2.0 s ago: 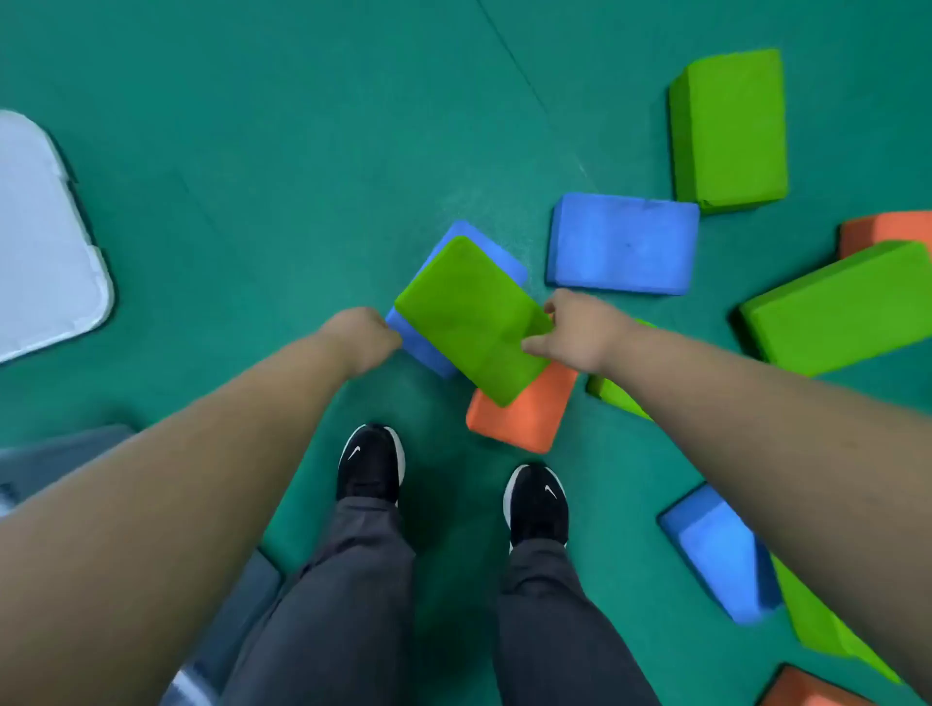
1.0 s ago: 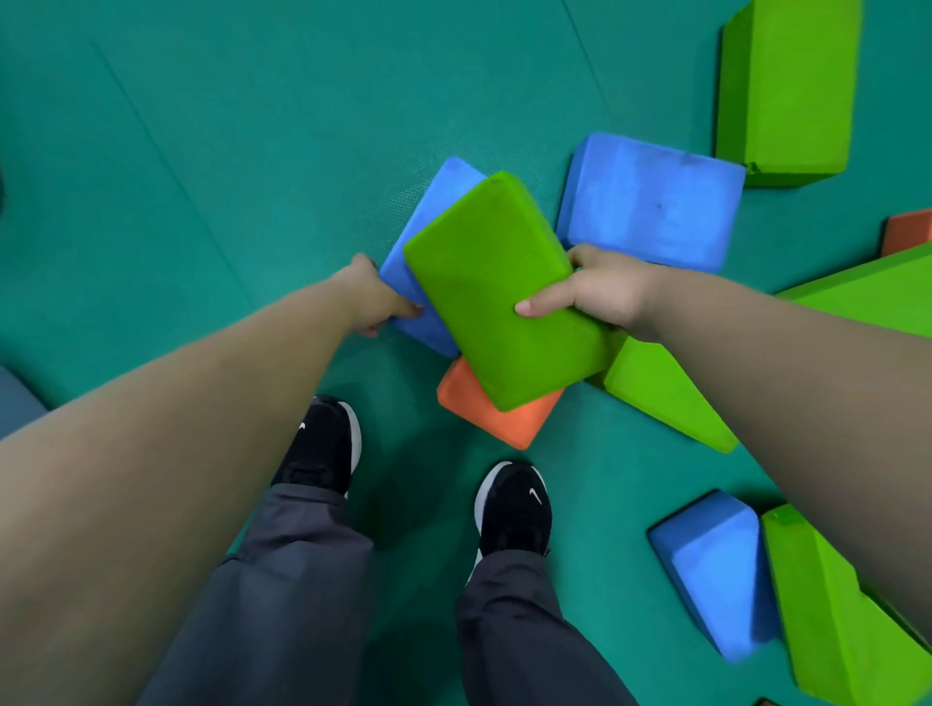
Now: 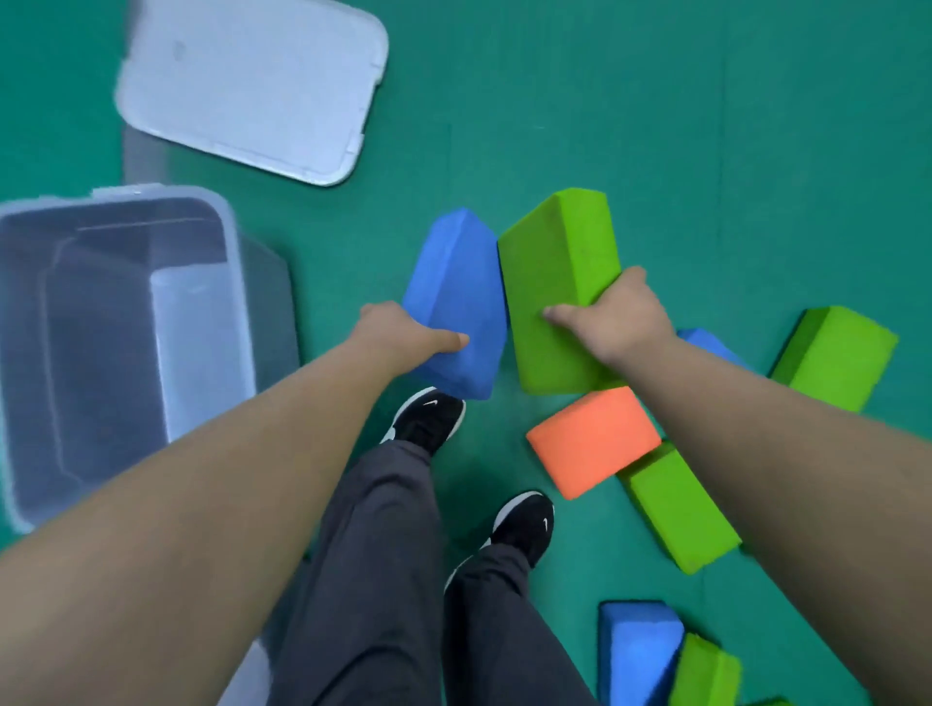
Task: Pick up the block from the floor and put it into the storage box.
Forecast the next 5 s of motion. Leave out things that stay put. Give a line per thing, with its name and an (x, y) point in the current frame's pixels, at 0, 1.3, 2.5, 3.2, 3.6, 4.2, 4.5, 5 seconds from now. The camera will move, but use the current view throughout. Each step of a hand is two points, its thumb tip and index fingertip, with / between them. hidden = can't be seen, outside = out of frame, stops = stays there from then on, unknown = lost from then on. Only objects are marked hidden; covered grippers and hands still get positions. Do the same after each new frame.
green foam block: (561, 288) (165, 305) stops
blue foam block: (459, 301) (181, 432) stops
orange foam block: (593, 440) (593, 440) (593, 440) (593, 440) (592, 448) (600, 433) (527, 351) (300, 366)
green foam block: (681, 505) (681, 505) (681, 505) (681, 505) (683, 516) (688, 474) (641, 386) (430, 342)
left hand: (466, 336)/(406, 327) (81, 475)/(91, 466) (648, 428)/(631, 431) (610, 459)/(658, 407) (600, 459)/(636, 418) (601, 449)/(616, 408) (546, 399)/(524, 337) (271, 386)/(207, 372)
right hand: (546, 309)/(610, 290) (130, 367)/(135, 380) (780, 477)/(767, 477) (678, 500)/(713, 491) (666, 511)/(715, 500) (692, 496)/(732, 467) (658, 407)/(690, 368) (384, 380)/(432, 326)

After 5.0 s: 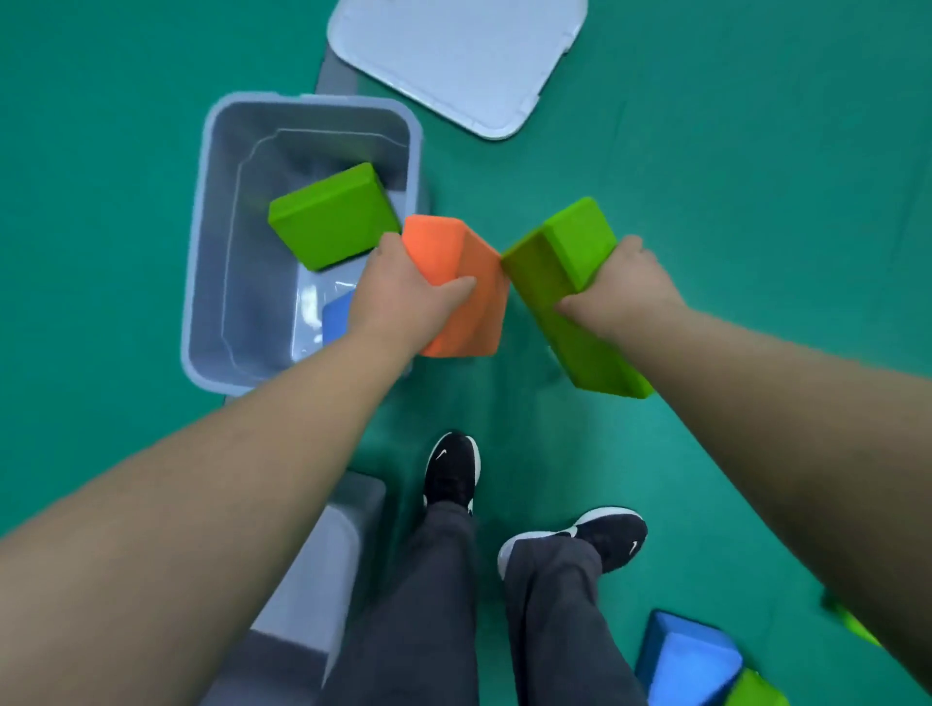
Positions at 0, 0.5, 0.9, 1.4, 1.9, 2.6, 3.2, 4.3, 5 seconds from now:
orange foam block: (459, 287) (283, 273) (326, 279) stops
green foam block: (577, 297) (374, 180) (271, 266) stops
blue foam block: (847, 430) (847, 430) (847, 430) (847, 430) (847, 430) (847, 430) (847, 430) (867, 418) outside
left hand: (471, 280)/(411, 258) (187, 300)/(198, 330) (266, 382)/(278, 388) (351, 330)/(359, 342) (610, 311)/(602, 321) outside (892, 397)/(889, 372) (874, 433)/(873, 378) outside
right hand: (562, 306)/(616, 268) (269, 192)/(322, 130) (293, 295)/(322, 303) (424, 286)/(442, 264) (716, 352)/(728, 338) outside outside outside outside

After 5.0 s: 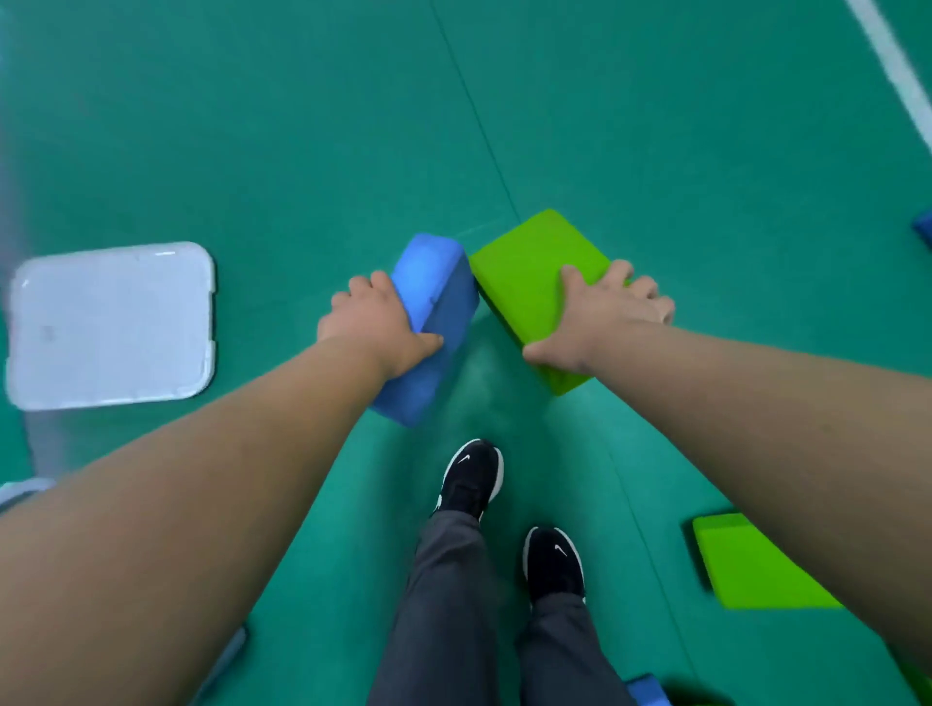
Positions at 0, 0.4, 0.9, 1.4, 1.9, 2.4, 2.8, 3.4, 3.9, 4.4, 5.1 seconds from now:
blue foam block: (427, 326) (184, 510) outside outside outside stops
green foam block: (545, 296) (279, 399) (77, 559) outside (13, 575) stops
green foam block: (757, 565) (757, 565) (757, 565) (757, 565) (757, 565) (757, 565) (757, 565) (757, 565) (770, 549) (788, 520) (757, 443)
left hand: (442, 338)/(379, 295) (158, 529)/(93, 558) outside outside outside (182, 543)/(202, 542) (529, 520)/(522, 527) (802, 601)/(783, 593) (776, 581)/(766, 518) (811, 540)/(796, 508) (795, 459)/(755, 432)
right hand: (520, 355)/(570, 278) (213, 511)/(258, 399) outside outside (1, 681)/(39, 622) (296, 527)/(318, 540) (645, 579)/(657, 586) outside (773, 642)/(787, 642) (818, 597)/(828, 587) (802, 536)/(854, 518)

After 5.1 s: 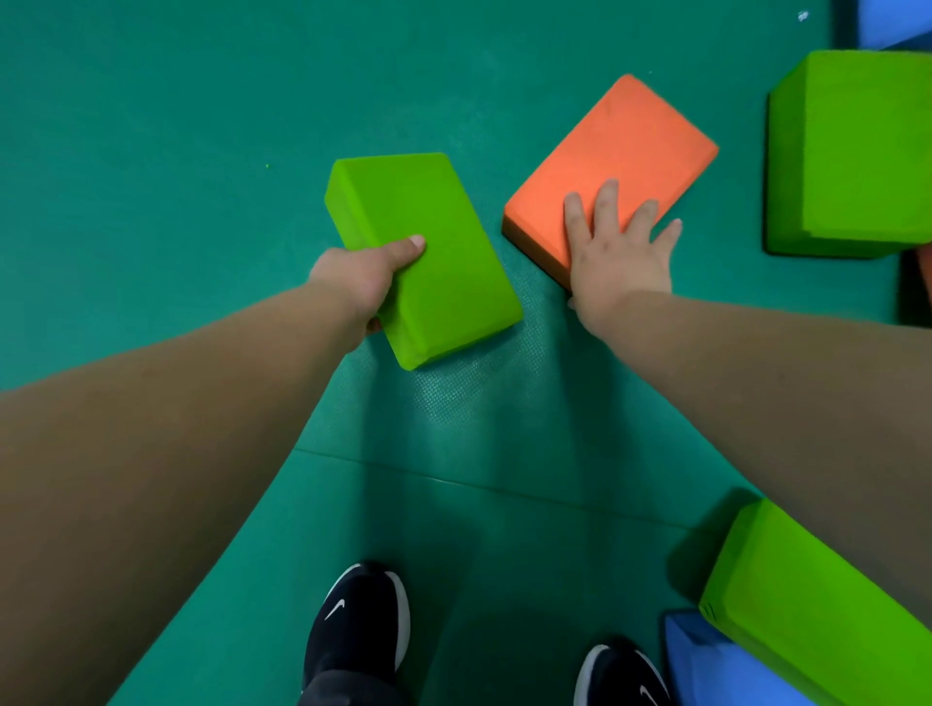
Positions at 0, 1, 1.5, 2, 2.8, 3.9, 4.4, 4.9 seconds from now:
green foam block: (424, 258) (368, 360) (363, 441) outside outside outside outside outside
orange foam block: (612, 178) (568, 272) (545, 377) outside hidden hidden hidden hidden
left hand: (427, 234)/(387, 256) (393, 350)/(296, 349) (379, 442)/(282, 410) outside unknown
right hand: (581, 278)/(584, 199) (542, 312)/(545, 193) (502, 414)/(535, 288) outside unknown

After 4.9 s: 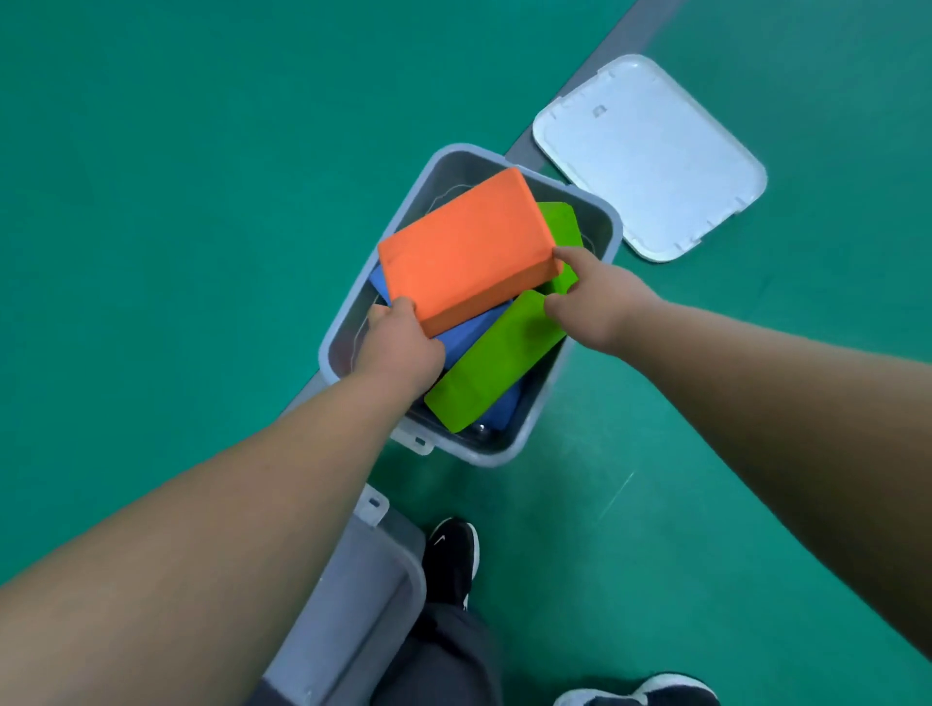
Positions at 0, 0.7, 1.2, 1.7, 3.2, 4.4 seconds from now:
orange foam block: (469, 250) (448, 228) stops
blue foam block: outside outside outside outside outside (644, 253)
green foam block: outside outside outside outside outside (769, 288)
left hand: (423, 343)/(409, 318) (870, 480)/(864, 484) outside outside outside (679, 222)/(597, 174)
right hand: (552, 295)/(556, 249) outside outside outside outside (810, 301)/(864, 311)

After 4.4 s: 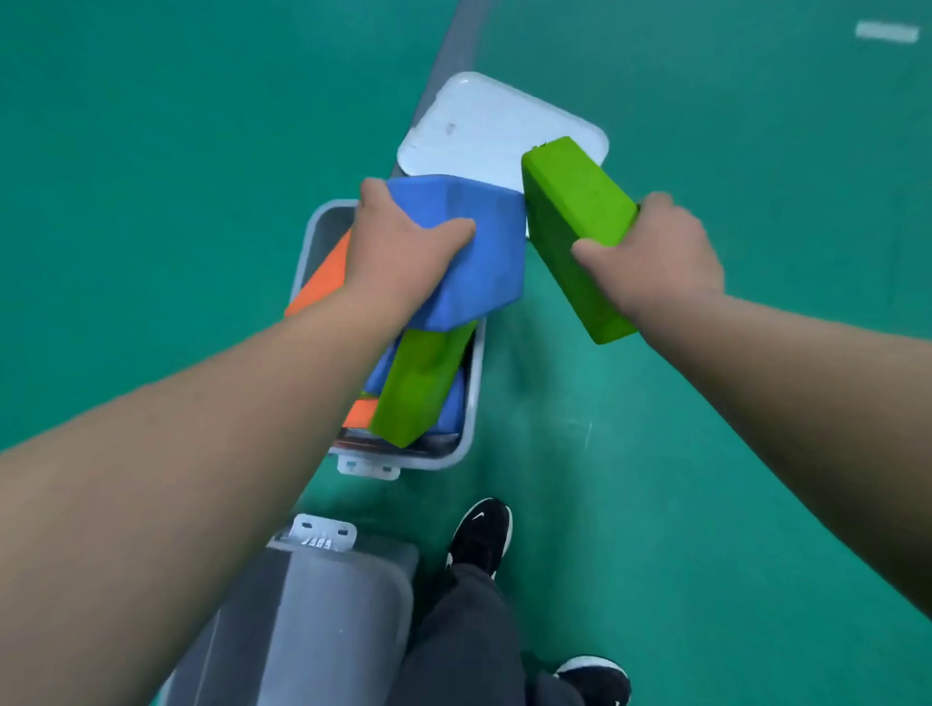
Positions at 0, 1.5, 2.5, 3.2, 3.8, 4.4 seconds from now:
blue foam block: (454, 250) (242, 216) (288, 361) (308, 392) (259, 493) hidden
green foam block: (582, 237) (367, 175) (342, 186) (339, 185) hidden hidden
left hand: (469, 219)/(404, 203) (269, 285)/(221, 248) (374, 387)/(304, 399) (336, 376)/(302, 408) outside outside
right hand: (587, 242)/(634, 234) (354, 184)/(368, 142) (355, 243)/(350, 210) (341, 246)/(332, 220) outside/(250, 691) outside

